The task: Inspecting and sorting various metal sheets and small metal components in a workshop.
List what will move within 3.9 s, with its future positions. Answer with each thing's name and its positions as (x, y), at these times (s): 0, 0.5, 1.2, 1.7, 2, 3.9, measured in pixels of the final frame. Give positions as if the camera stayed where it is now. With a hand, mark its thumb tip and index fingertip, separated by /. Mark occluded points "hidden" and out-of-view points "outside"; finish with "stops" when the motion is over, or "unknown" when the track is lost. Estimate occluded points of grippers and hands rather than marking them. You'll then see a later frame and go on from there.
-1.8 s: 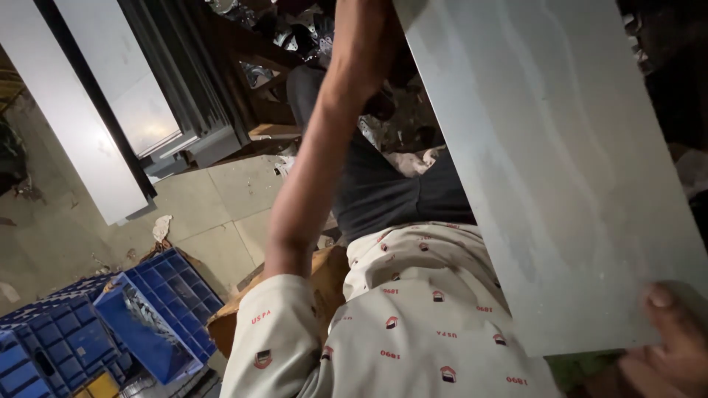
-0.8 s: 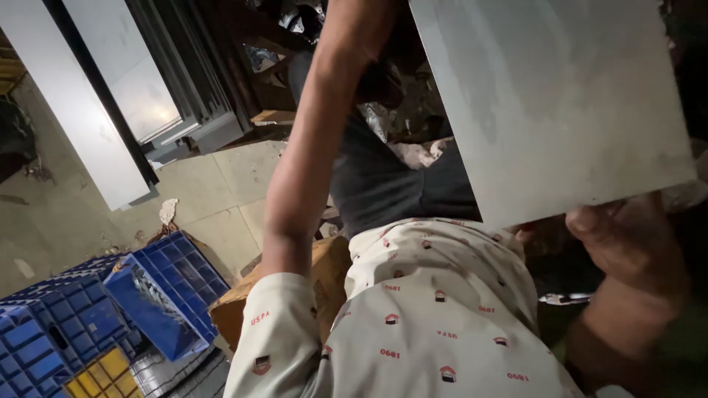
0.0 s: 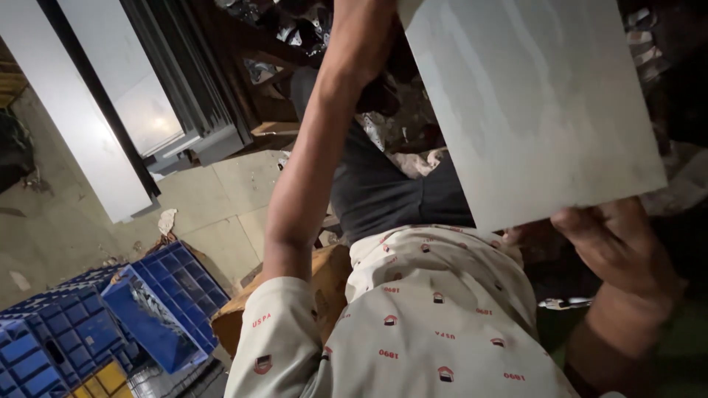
streaked grey metal sheet: (533, 99) (523, 84) (460, 26) (503, 22) (494, 11) hidden
left hand: outside/(400, 2) (402, 74)/(433, 44) (407, 7)/(408, 18) outside outside outside
right hand: (554, 215)/(539, 210) (544, 191)/(534, 191) (552, 160)/(532, 147) (500, 145)/(494, 134) (480, 127)/(483, 116) (487, 133)/(488, 126)

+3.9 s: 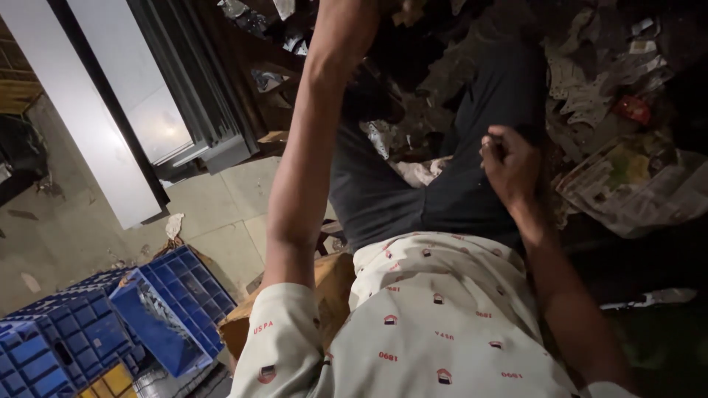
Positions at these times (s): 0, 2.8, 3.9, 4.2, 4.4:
left hand: outside/(401, 4) outside (408, 111)/(421, 119) stops
right hand: (486, 137)/(488, 129) (489, 128)/(493, 119) (464, 123)/(469, 117) stops

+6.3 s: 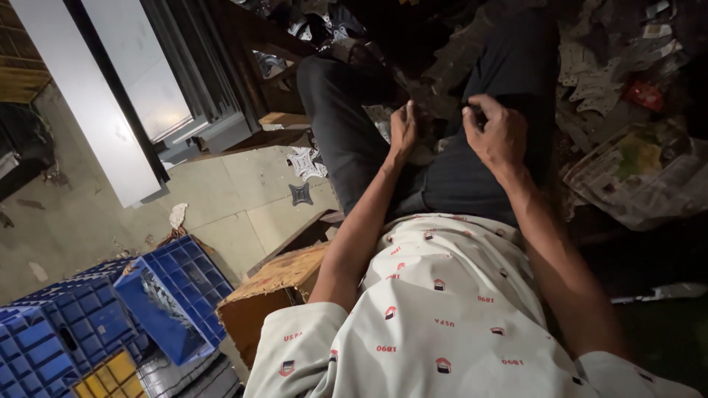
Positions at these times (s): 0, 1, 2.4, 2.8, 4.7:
left hand: (411, 100)/(424, 110) (420, 106)/(422, 107) (425, 116)/(423, 109) (426, 112)/(423, 107) (164, 164)/(159, 178)
right hand: (466, 108)/(471, 101) (466, 108)/(472, 102) (462, 115)/(469, 107) (456, 102)/(460, 92) (437, 94)/(442, 88)

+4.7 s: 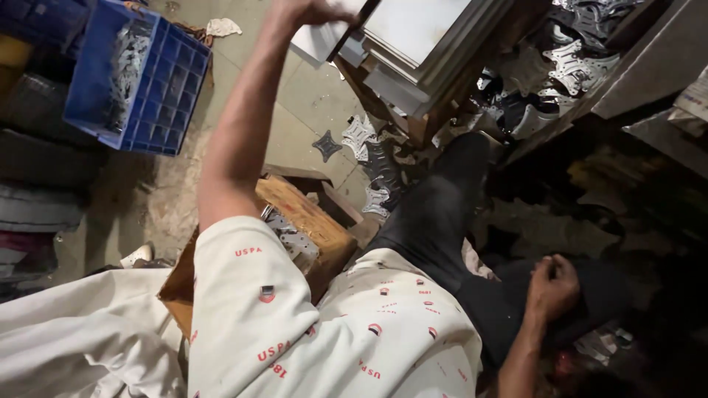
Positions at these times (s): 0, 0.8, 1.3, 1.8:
long shiny silver metal sheet: (317, 38) outside (367, 14) (397, 40)
left hand: (351, 28)/(327, 25) (316, 49)/outside (347, 110)/(308, 54) (347, 93)/(331, 86)
right hand: (550, 257)/(555, 256) (550, 255)/(558, 255) (471, 193)/(472, 182) (449, 177)/(447, 167)

